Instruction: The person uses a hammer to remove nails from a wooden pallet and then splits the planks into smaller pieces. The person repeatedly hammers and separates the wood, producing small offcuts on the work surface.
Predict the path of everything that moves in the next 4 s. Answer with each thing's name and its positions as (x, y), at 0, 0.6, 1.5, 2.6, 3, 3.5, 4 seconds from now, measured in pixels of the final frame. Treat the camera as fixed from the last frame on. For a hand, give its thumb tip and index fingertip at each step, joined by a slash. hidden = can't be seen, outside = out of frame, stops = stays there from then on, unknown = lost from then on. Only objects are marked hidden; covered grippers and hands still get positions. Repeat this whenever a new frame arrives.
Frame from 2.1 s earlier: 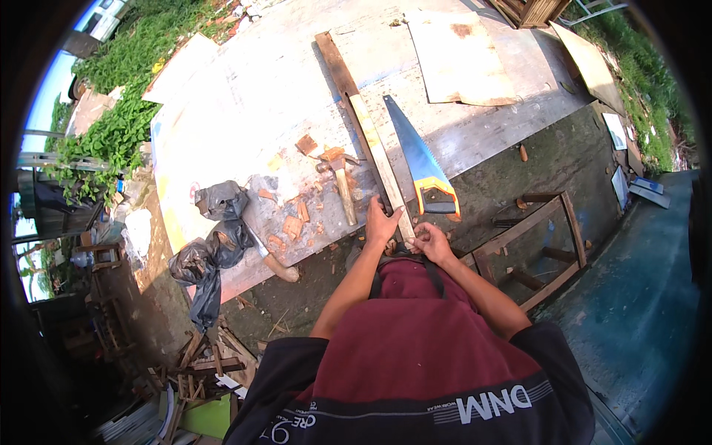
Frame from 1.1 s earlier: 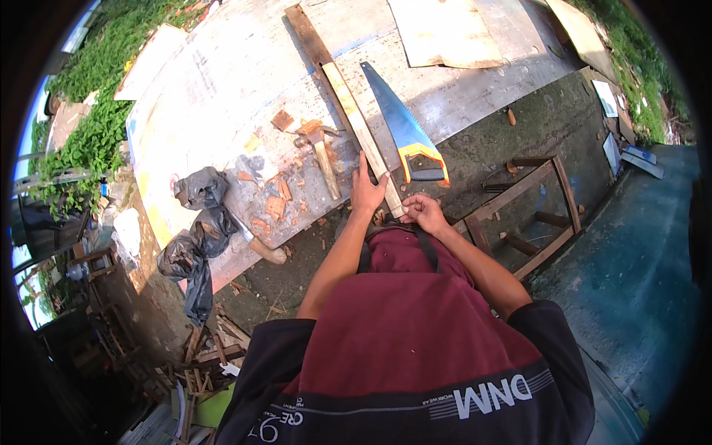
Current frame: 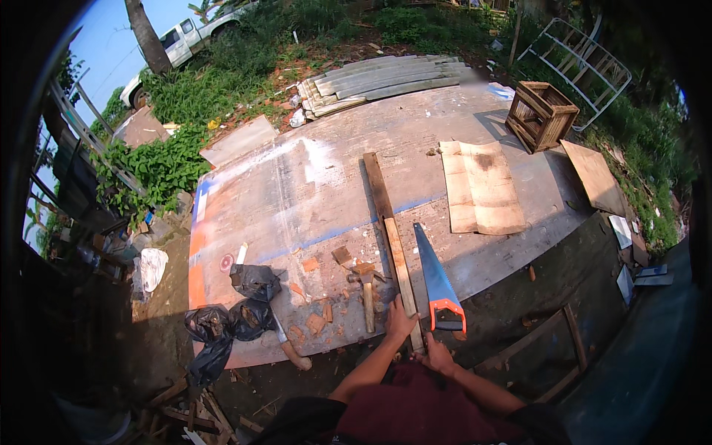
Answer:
left hand: (418, 315)/(398, 293) (419, 315)/(397, 293) (419, 314)/(398, 292) (421, 315)/(405, 286) (422, 317)/(407, 288) (420, 323)/(406, 288) (392, 324)/(387, 320)
right hand: (413, 356)/(425, 337) (414, 355)/(425, 337) (415, 353)/(421, 334) (415, 355)/(428, 342) (415, 358)/(428, 345) (417, 357)/(427, 346) (413, 358)/(442, 342)

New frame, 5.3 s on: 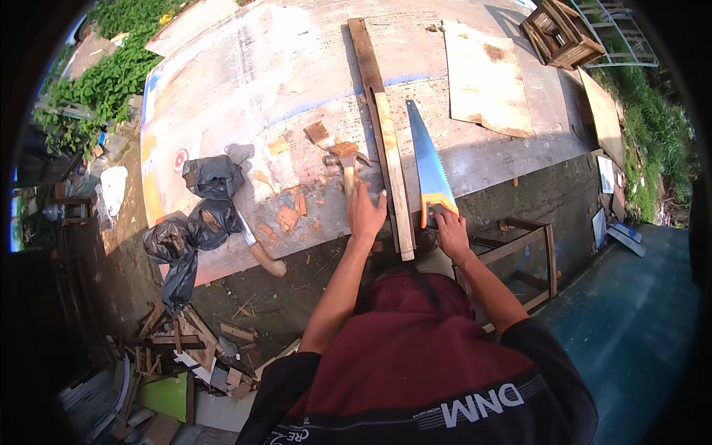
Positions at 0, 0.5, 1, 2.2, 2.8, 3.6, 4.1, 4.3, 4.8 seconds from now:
light wooden strip: (394, 172) (394, 172) (394, 172) (394, 172) (385, 149) (374, 171) (384, 175) (419, 149) (380, 54)
blue hand saw with orange handle: (431, 169) (463, 150) (431, 108) (471, 83) (435, 130) (443, 129) stops
left hand: (382, 193)/(367, 184) (388, 131)/(357, 130) (382, 133)/(358, 138) (386, 136)/(362, 141) (385, 167)/(369, 161) (345, 154)/(338, 162) (373, 170)/(372, 163) (390, 152)/(385, 147) (366, 176)/(361, 173)
right hand: (437, 234)/(438, 214) (495, 179)/(500, 186) (470, 115)/(474, 119) (520, 92)/(523, 96) (464, 182)/(460, 167) (446, 207)/(441, 204) (449, 241)/(449, 231) (460, 226)/(462, 220) (394, 112)/(396, 109)

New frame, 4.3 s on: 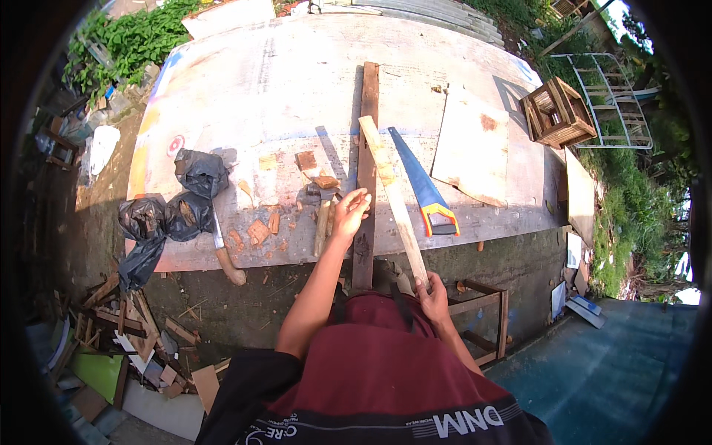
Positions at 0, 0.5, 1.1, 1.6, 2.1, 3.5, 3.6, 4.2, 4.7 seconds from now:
light wooden strip: (395, 200) (382, 107) (363, 98) (381, 104) (424, 117) (423, 123) stops
long dark wooden plank: (366, 172) (366, 172) (366, 172) (366, 172) (362, 160) (361, 166) (367, 169) (372, 189) (369, 190)
left hand: (368, 198)/(364, 192) (340, 215)/(337, 211) (347, 232)/(344, 230) (334, 231)/(330, 228) (373, 227)/(345, 208) (322, 251)/(322, 221) (333, 248)/(326, 217) (376, 259)/(354, 241) (351, 243)/(331, 234)
right hand: (418, 279)/(421, 273) (381, 162)/(383, 159) (359, 147)/(361, 139) (380, 156)/(381, 150) (425, 163)/(433, 157) (350, 166)/(350, 166) (360, 165)/(364, 162) (370, 182)/(373, 188) (362, 181)/(368, 186)

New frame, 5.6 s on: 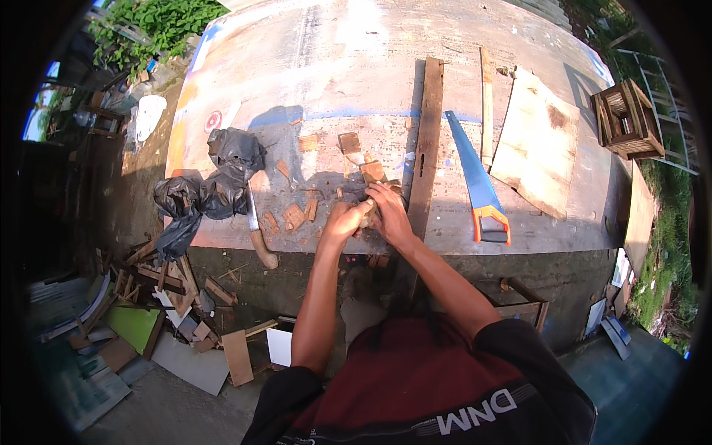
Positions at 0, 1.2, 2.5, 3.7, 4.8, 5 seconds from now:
claw hammer with wooden handle: (367, 208) (437, 91) (442, 90) (449, 105) (449, 76) (446, 71)
left hand: (369, 197)/(372, 213) (432, 227)/(409, 205) (437, 56)/(436, 52) (422, 140)/(410, 124) (457, 66)/(454, 68) (447, 57)/(444, 59)
right hand: (372, 213)/(371, 187) (421, 75)/(425, 88) (439, 48)/(429, 59) (451, 62)/(450, 75) (449, 54)/(444, 65) (449, 64)/(443, 73)

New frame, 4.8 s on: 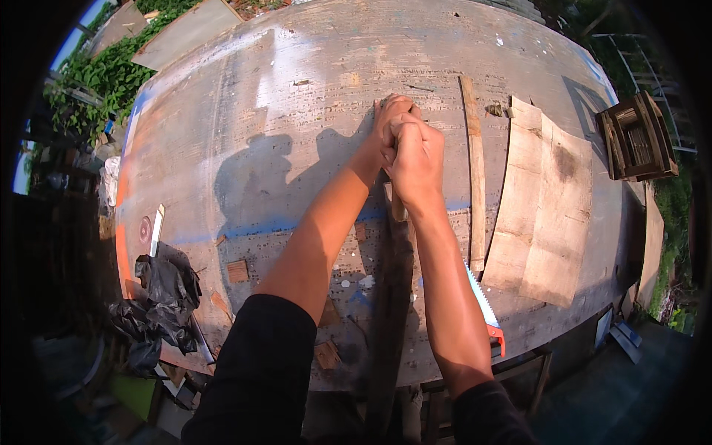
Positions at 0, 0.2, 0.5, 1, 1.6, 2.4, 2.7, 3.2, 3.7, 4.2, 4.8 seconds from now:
claw hammer with wooden handle: (396, 195) (386, 203) (392, 211) (389, 226) (375, 230) (391, 194) (393, 170) (395, 183) (385, 196) (372, 226) (428, 397)
square reddish wood block: (328, 313) (328, 313) (328, 313) (328, 313) (328, 313) (371, 269) (390, 242) (397, 236) stops
left hand: (414, 112)/(410, 114) (397, 101)/(395, 103) (401, 106)/(400, 103) (401, 109)/(400, 105) (307, 182)/(311, 176) (371, 289)/(352, 246) (394, 258)/(360, 211) (362, 230)/(338, 191) (410, 123)/(405, 103) (404, 113)/(399, 112) (377, 272)/(386, 252)
right hand: (395, 122)/(388, 145) (397, 150)/(386, 173) (398, 168)/(393, 191) (393, 174)/(390, 205) (377, 159)/(370, 183) (374, 101)/(376, 124) (374, 82)/(374, 96) (392, 89)/(388, 113) (368, 102)/(360, 124) (387, 193)/(382, 215) (494, 424)/(473, 421)

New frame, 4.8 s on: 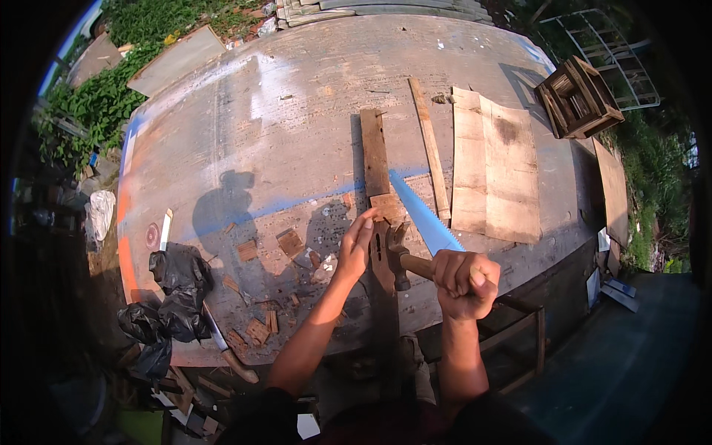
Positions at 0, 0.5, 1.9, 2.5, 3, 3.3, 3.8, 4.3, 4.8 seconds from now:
claw hammer with wooden handle: (421, 265) (432, 343) (469, 371) (453, 342) (450, 320) (420, 280) (439, 296) (454, 189) (420, 108)
square brown wood block: (290, 243) (290, 243) (290, 243) (290, 243) (293, 241) (321, 258) (373, 278) (380, 245) (382, 249)
left hand: (369, 218)/(374, 207) (367, 290)/(371, 282) (381, 374)/(376, 368) (335, 302)/(324, 294) (297, 248)/(281, 229) (331, 262)/(306, 250) (383, 281)/(357, 267) (389, 249)/(359, 242) (394, 255)/(363, 249)
right hand: (477, 273)/(464, 290) (463, 352)/(469, 361) (457, 387)/(480, 368) (451, 341)/(469, 347) (450, 301)/(455, 323) (426, 261)/(424, 279) (438, 304)/(441, 305) (448, 196)/(449, 201) (419, 108)/(420, 115)

